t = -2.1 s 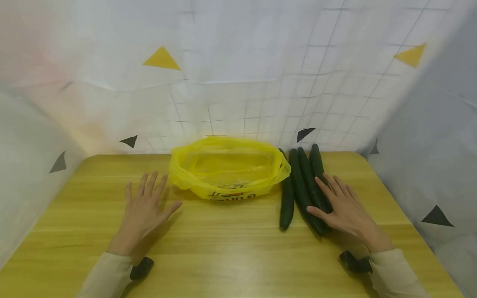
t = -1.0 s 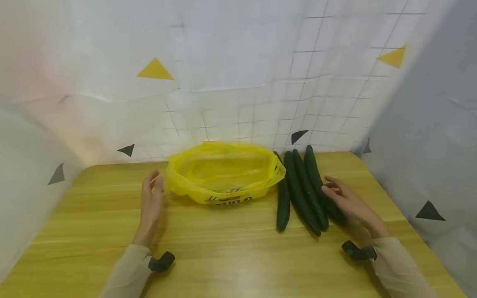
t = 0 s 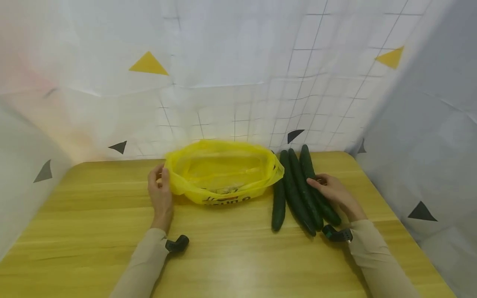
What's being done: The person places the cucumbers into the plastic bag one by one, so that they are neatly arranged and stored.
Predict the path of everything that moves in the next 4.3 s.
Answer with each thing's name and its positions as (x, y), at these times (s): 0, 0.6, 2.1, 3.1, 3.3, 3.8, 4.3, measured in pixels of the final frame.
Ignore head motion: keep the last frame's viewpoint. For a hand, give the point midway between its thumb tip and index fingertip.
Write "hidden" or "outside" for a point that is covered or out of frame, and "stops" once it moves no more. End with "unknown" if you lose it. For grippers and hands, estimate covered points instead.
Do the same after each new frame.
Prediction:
dark green cucumber: (313, 186) (313, 187) (319, 158) (314, 141) (313, 139) (305, 133) (291, 131)
right hand: (317, 177) (318, 177) (328, 157) (319, 149) (318, 147) (311, 138) (297, 138)

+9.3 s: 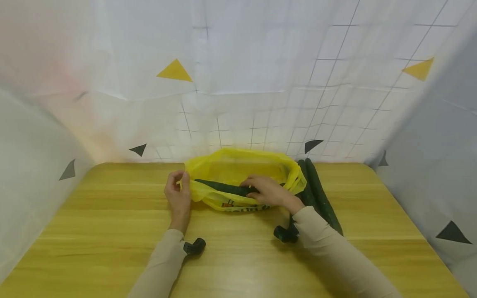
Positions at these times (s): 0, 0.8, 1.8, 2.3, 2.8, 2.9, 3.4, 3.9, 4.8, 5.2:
right hand: (248, 192) (248, 194) (248, 194) (252, 194) (260, 192) (263, 192) (270, 192) (280, 187) (300, 182) (308, 179)

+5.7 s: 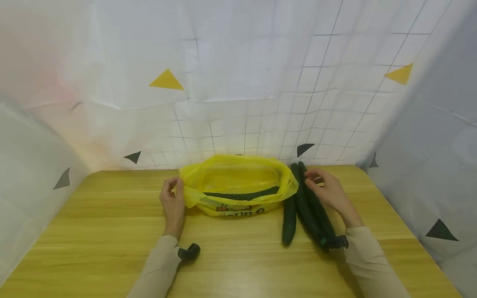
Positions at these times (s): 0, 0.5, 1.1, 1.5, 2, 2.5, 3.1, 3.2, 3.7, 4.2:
dark green cucumber: (315, 203) (315, 203) (315, 203) (315, 203) (318, 204) (318, 205) (321, 205) (322, 204) (324, 202) (325, 197)
right hand: (310, 177) (316, 180) (315, 184) (316, 188) (316, 189) (317, 189) (319, 187) (319, 187) (321, 183) (323, 180)

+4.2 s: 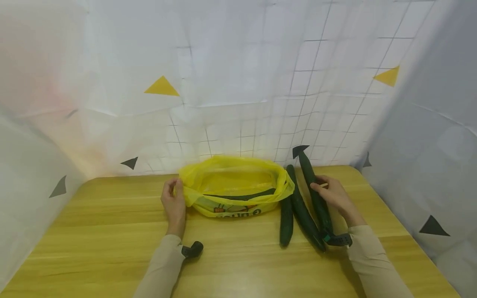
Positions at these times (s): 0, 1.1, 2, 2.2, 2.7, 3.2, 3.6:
dark green cucumber: (316, 195) (318, 173) (325, 155) (327, 151) (329, 146) (326, 140) (311, 136)
right hand: (318, 180) (324, 165) (331, 153) (332, 151) (332, 149) (327, 146) (313, 144)

